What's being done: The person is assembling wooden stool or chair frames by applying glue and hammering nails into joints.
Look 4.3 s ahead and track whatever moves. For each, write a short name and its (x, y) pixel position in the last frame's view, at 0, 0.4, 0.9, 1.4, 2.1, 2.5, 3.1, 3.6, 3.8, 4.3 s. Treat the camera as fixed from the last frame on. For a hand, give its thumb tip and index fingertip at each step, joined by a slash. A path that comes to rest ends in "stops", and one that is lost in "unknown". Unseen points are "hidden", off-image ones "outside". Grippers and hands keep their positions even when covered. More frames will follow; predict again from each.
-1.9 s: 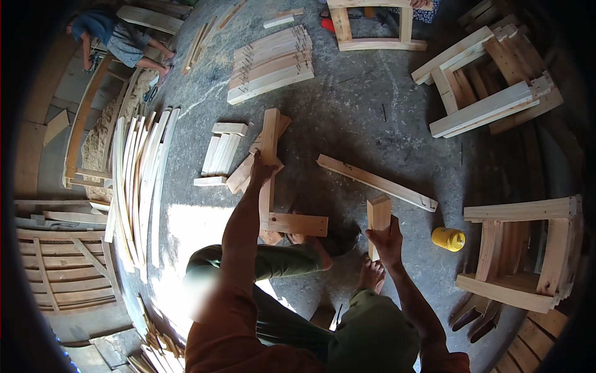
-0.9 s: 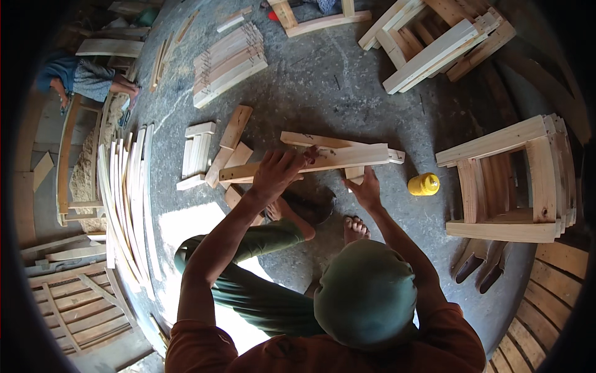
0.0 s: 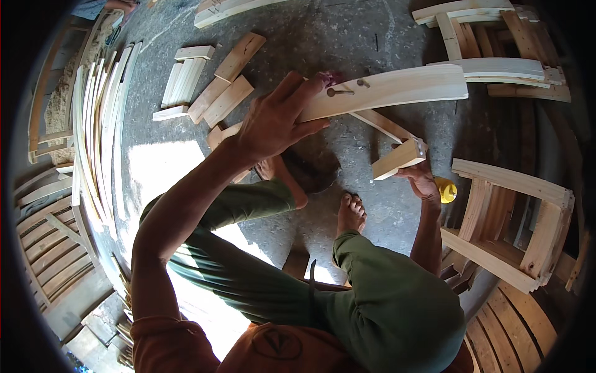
L-shaped wooden frame piece with nails: (331, 101) (304, 86) (296, 76) (305, 87) (326, 194) (327, 193) (326, 92) (331, 93) (331, 93) (339, 82)
short wooden block: (399, 159) (427, 169) (454, 138) (441, 140) (384, 170) (380, 163) (373, 141) (385, 146) (383, 149) (382, 141)
left hand: (325, 125)/(325, 81) (307, 110)/(302, 64) (302, 100)/(289, 53) (307, 113)/(300, 68) (333, 200)/(352, 187) (337, 200)/(358, 182) (323, 112)/(332, 63) (338, 110)/(349, 69) (342, 109)/(356, 70) (347, 99)/(357, 63)
right hand: (399, 173)/(402, 144) (443, 190)/(444, 125) (459, 135)/(476, 108) (454, 129)/(445, 113) (370, 176)/(383, 160) (368, 170)/(380, 152) (366, 149)/(376, 133) (369, 150)/(384, 132) (366, 158)/(382, 136) (365, 144)/(381, 130)

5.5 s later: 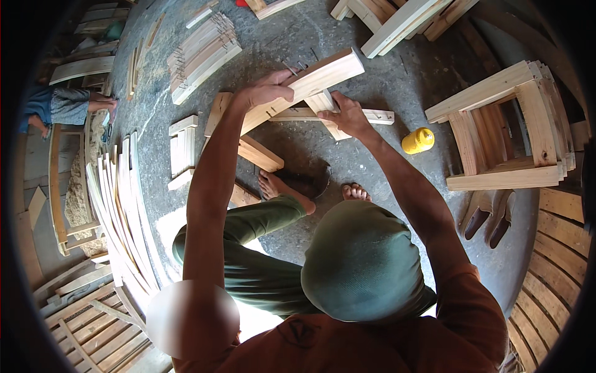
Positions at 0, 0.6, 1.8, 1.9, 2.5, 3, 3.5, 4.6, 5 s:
L-shaped wooden frame piece with nails: (275, 103) (293, 106) (310, 135) (309, 135) (323, 156) (339, 147) (306, 82) stops
short wooden block: (328, 113) (344, 127) (362, 142) (362, 142) (362, 142) (360, 140) (358, 102) (355, 103) (353, 105)
left hand: (292, 96)/(301, 74) (322, 119)/(320, 85) (354, 135)/(364, 105) (355, 136)/(366, 108) (358, 156)/(364, 134) (351, 150)/(355, 134) (332, 80)/(330, 69) (323, 88)/(323, 83) (325, 88)/(324, 86)
right hand: (317, 115)/(330, 104) (335, 129)/(342, 113) (377, 148)/(374, 125) (376, 142)/(376, 120) (433, 143)/(434, 138) (376, 149)/(372, 138) (351, 82)/(358, 80) (341, 83)/(353, 83) (341, 86)/(353, 87)

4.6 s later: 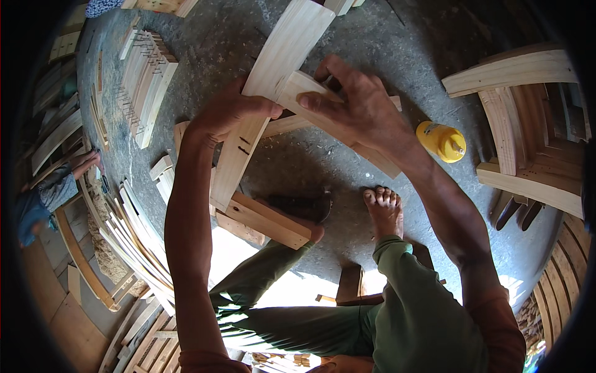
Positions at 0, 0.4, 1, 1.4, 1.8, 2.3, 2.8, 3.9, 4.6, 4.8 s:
L-shaped wooden frame piece with nails: (256, 107) (257, 108) (252, 111) (251, 120) (276, 122) (311, 173) (310, 185) (295, 194) (306, 195) (304, 197)
short wooden block: (335, 119) (335, 120) (332, 121) (334, 125) (344, 132) (360, 166) (351, 146) (340, 138) (350, 144) (344, 140)
left hand: (277, 112)/(279, 92) (281, 110)/(282, 95) (272, 89)/(274, 85) (288, 106)/(285, 103) (320, 127)/(309, 97) (342, 174)/(335, 137) (344, 181)/(338, 156) (352, 179)/(344, 163) (355, 170)/(349, 154) (328, 172)/(351, 157)
right hand: (300, 102)/(323, 86) (303, 104)/(325, 89) (299, 100)/(320, 88) (306, 106)/(323, 91) (330, 124)/(341, 102) (346, 156)/(345, 137) (349, 168)/(350, 140) (387, 175)/(376, 149) (388, 176)/(372, 140) (389, 179)/(373, 145)

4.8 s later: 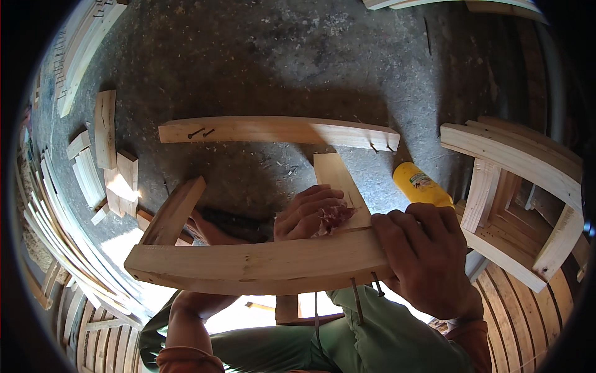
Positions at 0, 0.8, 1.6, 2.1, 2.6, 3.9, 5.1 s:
L-shaped wooden frame piece with nails: (279, 261) (277, 257) (261, 234) (254, 216) (245, 192) (229, 220) (256, 118)
short wooden block: (339, 189) (337, 186) (333, 189) (325, 178) (338, 188) (349, 212) (328, 147)
left hand: (311, 228)/(337, 206) (341, 232)/(337, 212) (341, 232)/(347, 188) (352, 210)/(352, 186) (349, 188)/(342, 147) (322, 246)/(273, 184) (304, 131)/(320, 46)
right hand: (388, 255)/(385, 219) (390, 255)/(380, 217) (382, 234)/(380, 210) (379, 221)/(382, 198) (387, 202)/(384, 165) (385, 199)/(386, 161) (305, 166)/(350, 135)

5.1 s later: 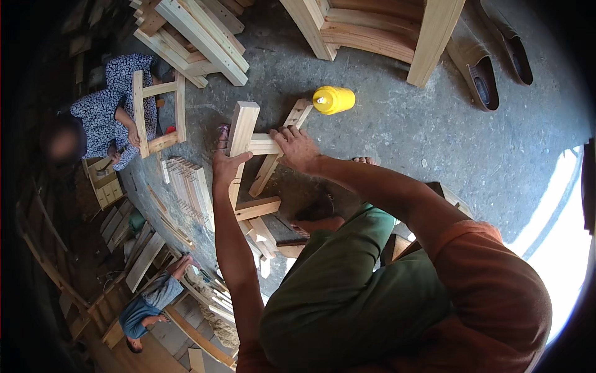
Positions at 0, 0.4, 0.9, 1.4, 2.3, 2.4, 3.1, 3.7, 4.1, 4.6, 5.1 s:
L-shaped wooden frame piece with nails: (236, 163) (220, 171) (221, 170) (235, 172) (269, 182) (268, 182) (284, 187) stops
short wooden block: (275, 144) (257, 146) (257, 142) (276, 147) (301, 153) (301, 154) (310, 160) stops
black claw hammer: (321, 203) (321, 203) (321, 203) (321, 203) (321, 203) (321, 203) (335, 189) (347, 175) (338, 170) (367, 158) (375, 182)
left hand: (250, 152)/(231, 130) (223, 155)/(217, 141) (226, 154)/(220, 139) (251, 159)/(239, 135) (289, 166)/(260, 139) (289, 167)/(261, 140) (304, 170)/(277, 142) (304, 164)/(277, 138) (304, 161)/(276, 136) (310, 156)/(281, 130) (305, 163)/(276, 136)
right hand: (279, 158)/(274, 131) (261, 160)/(248, 133) (262, 156)/(246, 128) (278, 161)/(264, 131) (307, 164)/(298, 137) (308, 164)/(299, 137) (339, 201)/(335, 192) (355, 174)/(352, 164) (346, 174)/(348, 161) (391, 155)/(379, 155) (382, 185)/(365, 151)

